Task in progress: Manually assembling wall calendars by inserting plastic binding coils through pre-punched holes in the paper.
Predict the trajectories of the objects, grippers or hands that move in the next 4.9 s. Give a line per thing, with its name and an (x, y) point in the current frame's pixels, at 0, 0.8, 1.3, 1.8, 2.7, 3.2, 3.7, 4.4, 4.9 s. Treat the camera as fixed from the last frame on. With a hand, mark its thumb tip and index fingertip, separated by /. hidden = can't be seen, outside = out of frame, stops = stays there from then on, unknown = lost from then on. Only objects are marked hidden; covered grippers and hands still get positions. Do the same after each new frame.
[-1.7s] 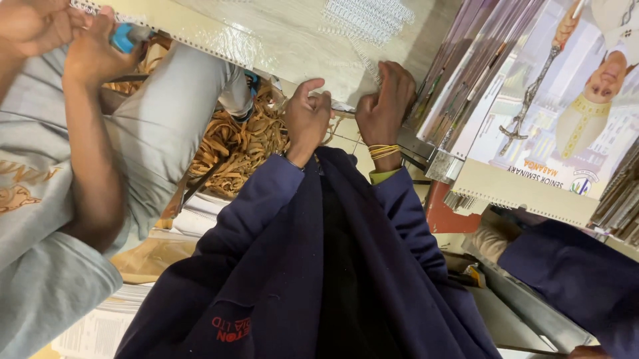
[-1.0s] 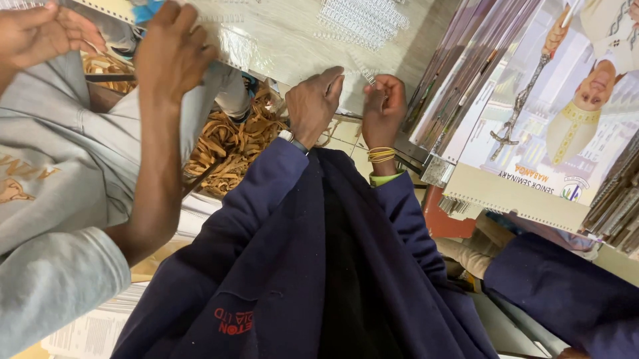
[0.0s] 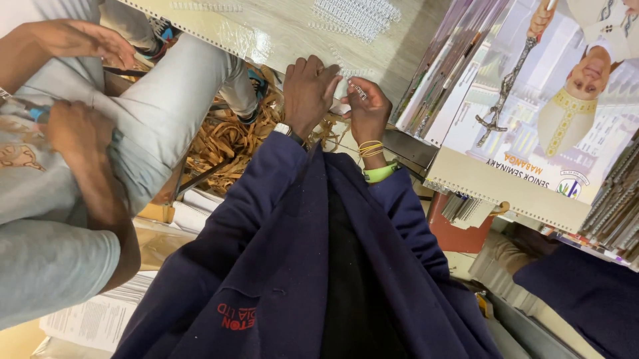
short white binding coil: (353, 84) (354, 70) (361, 75) (340, 80) (343, 80) (341, 75) (339, 77) (341, 78) (346, 80)
left hand: (340, 75)/(337, 70) (331, 68)/(337, 64) (349, 85)/(351, 75) (330, 89)/(331, 86) (326, 92)/(333, 90) (332, 89)/(330, 81) (329, 86)/(334, 86) (332, 90)/(330, 83) (339, 94)/(335, 89)
right hand: (348, 87)/(351, 79) (362, 86)/(360, 73) (368, 91)/(367, 84) (354, 98)/(352, 89) (355, 95)/(352, 86) (350, 94)/(350, 86) (347, 95)/(349, 89) (349, 95)/(349, 86) (348, 91)/(356, 91)

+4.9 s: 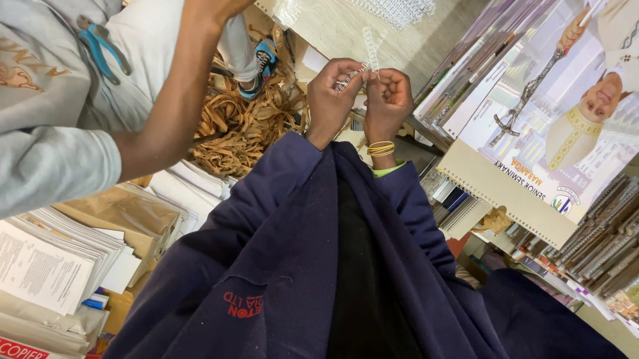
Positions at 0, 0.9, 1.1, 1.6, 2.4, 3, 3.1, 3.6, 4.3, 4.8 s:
short white binding coil: (373, 60) (365, 65) (371, 59) (390, 69) (401, 92) (407, 86) (408, 86) (380, 146) (409, 207) (537, 263)
short white binding coil: (359, 72) (359, 66) (368, 63) (394, 70) (409, 89) (413, 87) (412, 87) (386, 50) (376, 52) (376, 52)
left hand: (364, 72)/(361, 67) (360, 71)/(359, 61) (361, 68)/(364, 65) (376, 75)/(381, 82) (398, 98)/(392, 104) (404, 99)/(393, 102) (404, 100)/(393, 103) (378, 55)/(376, 43) (410, 172)/(409, 158) (489, 219)/(483, 213)
right hand: (372, 73)/(380, 74) (370, 81)/(370, 71) (377, 82)/(377, 70) (395, 97)/(398, 87) (407, 105)/(412, 108) (414, 102)/(414, 102) (413, 101)/(416, 103) (373, 132)/(374, 134) (405, 211)/(408, 200) (523, 239)/(518, 231)

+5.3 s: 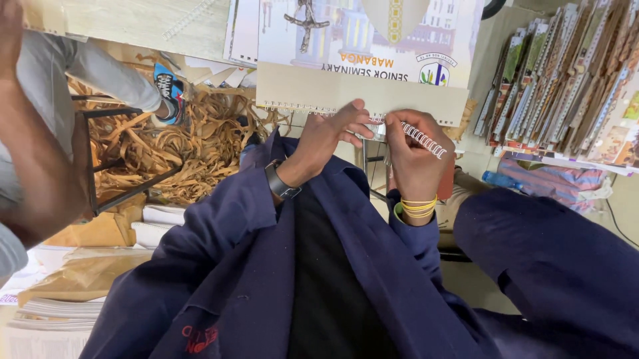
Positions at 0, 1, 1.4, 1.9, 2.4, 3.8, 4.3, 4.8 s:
short white binding coil: (419, 138) (402, 121) (392, 130) (401, 151) outside hidden hidden hidden
pope calendar with cardboard strip: (367, 48) (363, 47) outside outside hidden outside outside hidden
left hand: (366, 106)/(368, 117) (368, 118)/(361, 127) (340, 100)/(341, 127) (280, 95)/(250, 137) outside outside outside outside
right hand: (388, 115)/(391, 116) (438, 125)/(426, 131) (411, 122)/(400, 139) (419, 142)/(403, 178) outside unknown

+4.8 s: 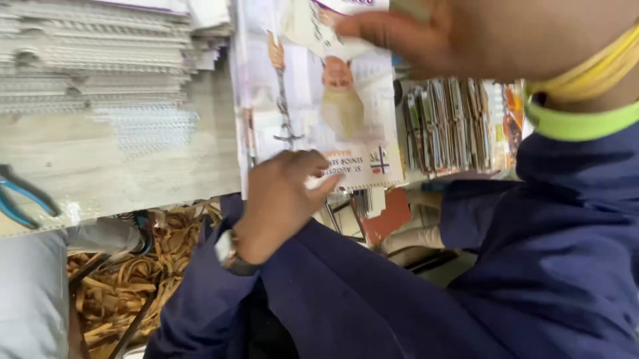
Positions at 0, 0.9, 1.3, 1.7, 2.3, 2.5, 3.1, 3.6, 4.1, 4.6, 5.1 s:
pope calendar with punched holes: (321, 85) (309, 106) (316, 103) (318, 103) (321, 100) (324, 102) (319, 97) (350, 98) (376, 120) (430, 72) (395, 83)
left hand: (323, 158)/(305, 163) (337, 178)/(336, 184) (345, 185)/(346, 187) (377, 191)/(368, 183) (361, 179)/(354, 175) (355, 178)/(347, 183) (340, 173)/(339, 174) (383, 212)/(403, 198) (352, 164)/(302, 124) (430, 155)/(416, 111) (336, 163)/(314, 175)

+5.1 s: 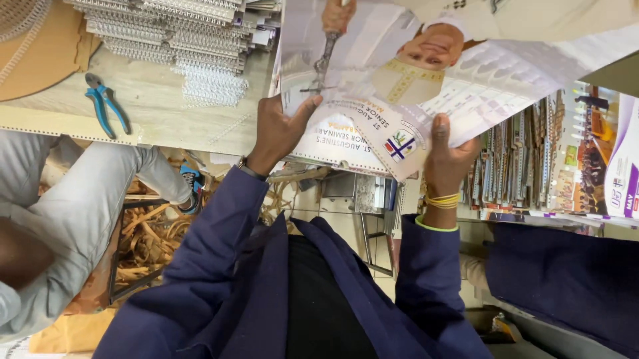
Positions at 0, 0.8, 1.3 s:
pope calendar with punched holes: (419, 60) (346, 130) (345, 139)
left hand: (320, 98)/(302, 112) (283, 170)/(286, 179) (282, 168)/(284, 169)
right hand: (443, 114)/(445, 110) (440, 137)/(432, 141) (405, 203)/(416, 205)

